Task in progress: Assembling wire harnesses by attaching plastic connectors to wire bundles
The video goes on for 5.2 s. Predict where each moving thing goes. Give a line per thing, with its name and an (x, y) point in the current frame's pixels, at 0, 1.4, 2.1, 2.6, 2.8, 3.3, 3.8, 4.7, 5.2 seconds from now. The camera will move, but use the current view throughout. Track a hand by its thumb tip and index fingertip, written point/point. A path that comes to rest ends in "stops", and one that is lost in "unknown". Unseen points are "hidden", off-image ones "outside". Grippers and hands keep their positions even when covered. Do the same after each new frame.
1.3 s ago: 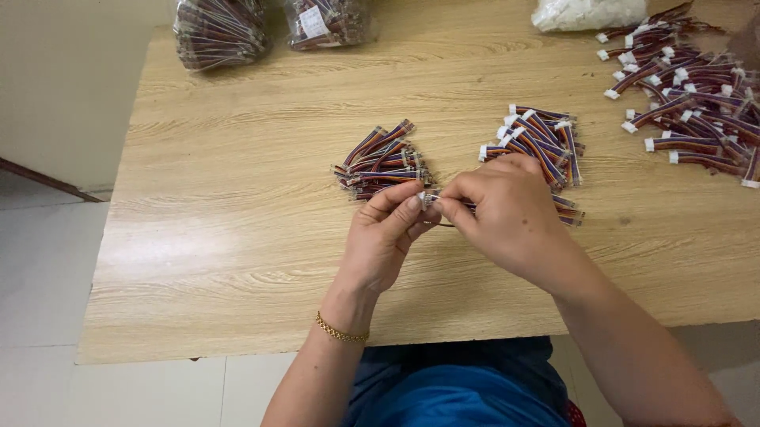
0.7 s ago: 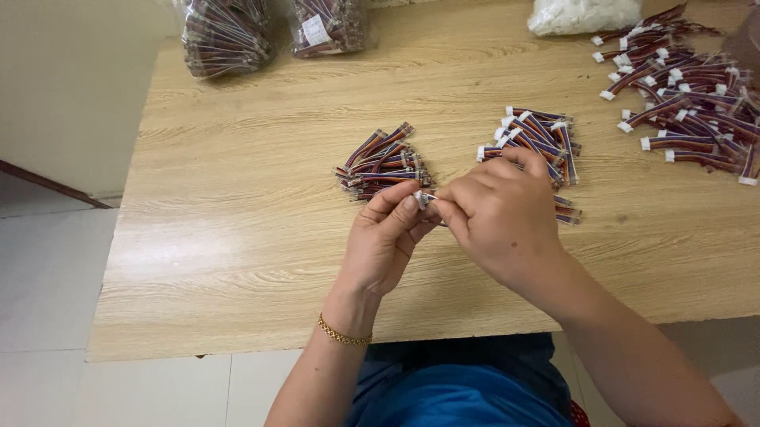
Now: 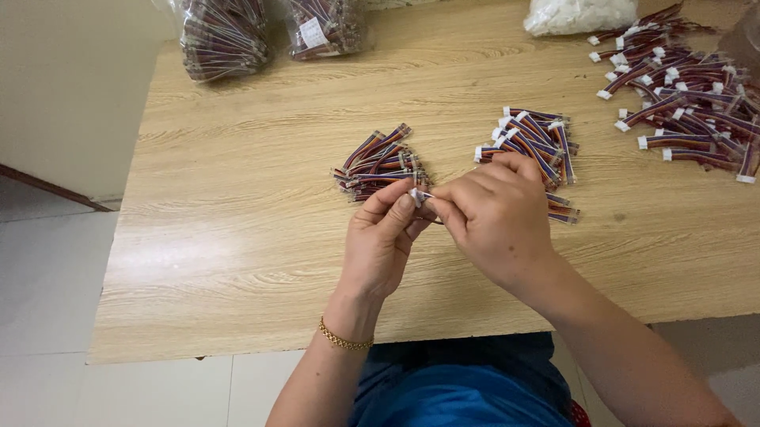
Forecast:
multicolored wire bundle: (432, 198) (443, 207) (454, 210) (451, 210) (443, 212) (440, 217) (434, 214) stops
small white plastic connector: (417, 197) (427, 206) (428, 210) (427, 207) (429, 211) (427, 216) (417, 211) stops
left hand: (407, 199)/(409, 182) (424, 209)/(425, 192) (421, 211)/(426, 196) (422, 209)/(425, 194) (426, 215)/(427, 198) (430, 220)/(429, 207) (416, 215)/(417, 201) (418, 217)/(420, 204) (419, 221)/(420, 208)
right hand: (432, 198)/(436, 195) (446, 209)/(453, 208) (443, 213)/(455, 217) (443, 213)/(453, 215) (445, 211)/(454, 218) (438, 216)/(447, 226) (439, 213)/(438, 224) (435, 213)/(446, 222) (435, 214)/(448, 221)

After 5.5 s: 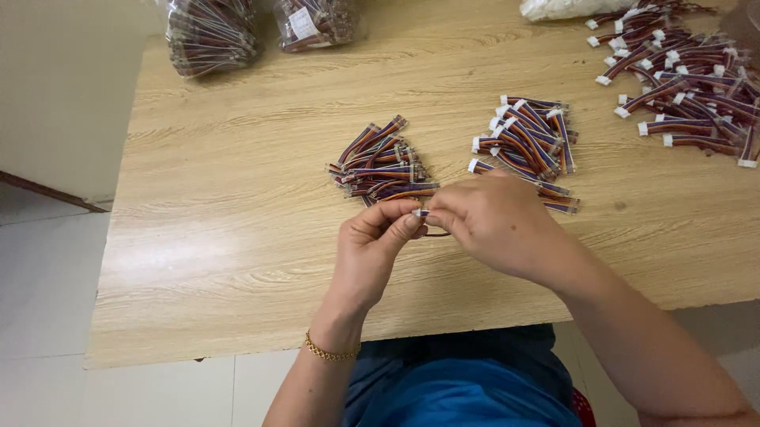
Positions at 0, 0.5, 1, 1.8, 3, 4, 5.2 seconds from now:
multicolored wire bundle: (429, 213) (429, 217) (440, 188) (428, 188) (426, 186) (433, 199) (431, 206)
small white plastic connector: (417, 213) (419, 216) (403, 185) (378, 184) (393, 183) (411, 196) (409, 208)
left hand: (416, 217)/(418, 203) (424, 221)/(424, 207) (389, 194)/(402, 183) (417, 203)/(418, 200) (406, 209)/(409, 205) (416, 216)/(421, 214) (402, 210)/(411, 199)
right hand: (429, 215)/(432, 216) (424, 217)/(437, 222) (461, 196)/(460, 206) (451, 200)/(441, 180) (443, 207)/(440, 199) (431, 215)/(440, 221) (438, 220)/(444, 229)

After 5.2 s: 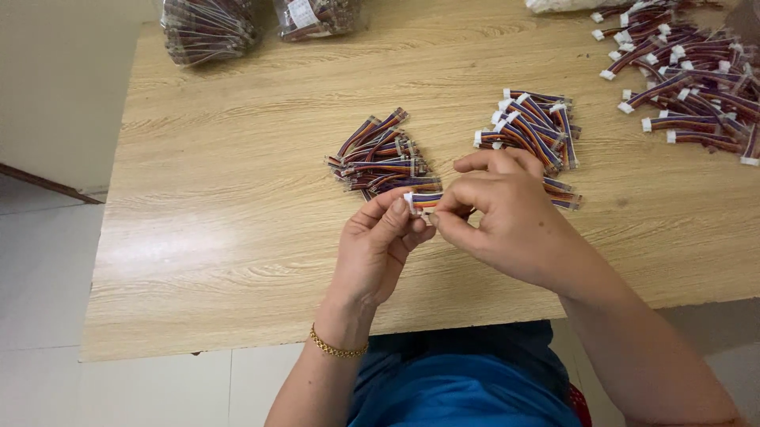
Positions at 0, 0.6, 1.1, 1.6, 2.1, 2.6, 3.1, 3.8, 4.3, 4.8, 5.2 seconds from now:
multicolored wire bundle: (432, 202) (434, 201) (436, 200) (435, 198) (435, 196) (432, 197) (435, 185) (530, 130) hidden hidden hidden
small white plastic connector: (410, 203) (413, 201) (417, 201) (417, 200) (418, 197) (417, 197) (414, 185) (512, 123) hidden hidden hidden
clear bag of white connectors: (576, 5) (576, 5) (576, 5) (576, 5) (576, 5) (576, 5) (576, 5) (576, 5) outside outside outside
left hand: (403, 205)/(411, 195) (406, 205)/(413, 195) (414, 205)/(418, 194) (414, 205)/(416, 194) (416, 205)/(418, 194) (416, 203)/(417, 193) (412, 190)/(413, 177) (371, 161)/(371, 146) unknown
right hand: (439, 216)/(446, 225) (439, 213)/(447, 222) (438, 209)/(448, 219) (437, 208)/(445, 210) (436, 206)/(441, 210) (430, 204)/(439, 212) (437, 199)/(434, 195) (526, 133)/(524, 125) outside outside outside

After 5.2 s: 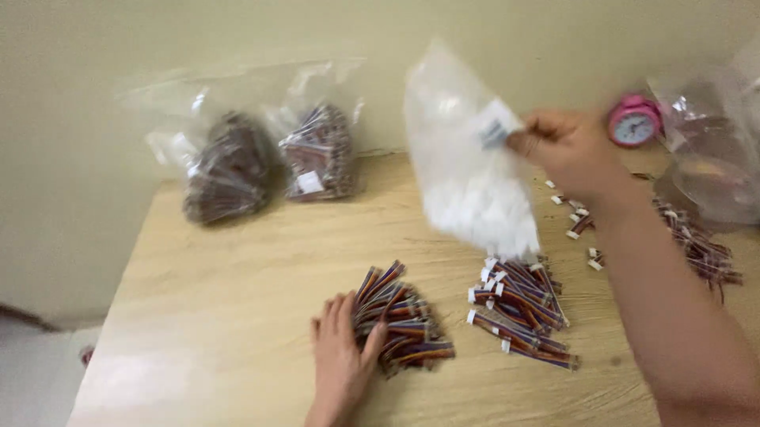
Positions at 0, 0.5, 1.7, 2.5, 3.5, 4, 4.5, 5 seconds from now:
clear bag of white connectors: (473, 178) (364, 398) outside outside outside outside outside outside
left hand: (380, 327)/(353, 295) (331, 375)/(332, 287) outside outside outside outside outside outside
right hand: (505, 140)/(499, 138) (413, 284)/(409, 283) (375, 373)/(350, 322) outside (137, 378)/(152, 375) (209, 363)/(223, 346) (209, 363)/(221, 344) (218, 347)/(229, 331)

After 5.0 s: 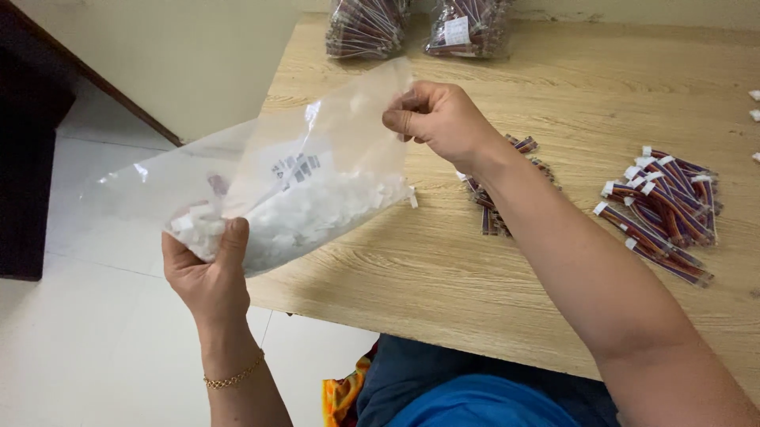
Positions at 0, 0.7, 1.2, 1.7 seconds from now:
left hand: (237, 213)/(206, 217) (223, 219)/(189, 218) (207, 229)/(182, 232) (204, 237)/(176, 236)
right hand: (377, 119)/(386, 112) (372, 122)/(380, 117) (357, 119)/(364, 113) (374, 121)/(376, 119)

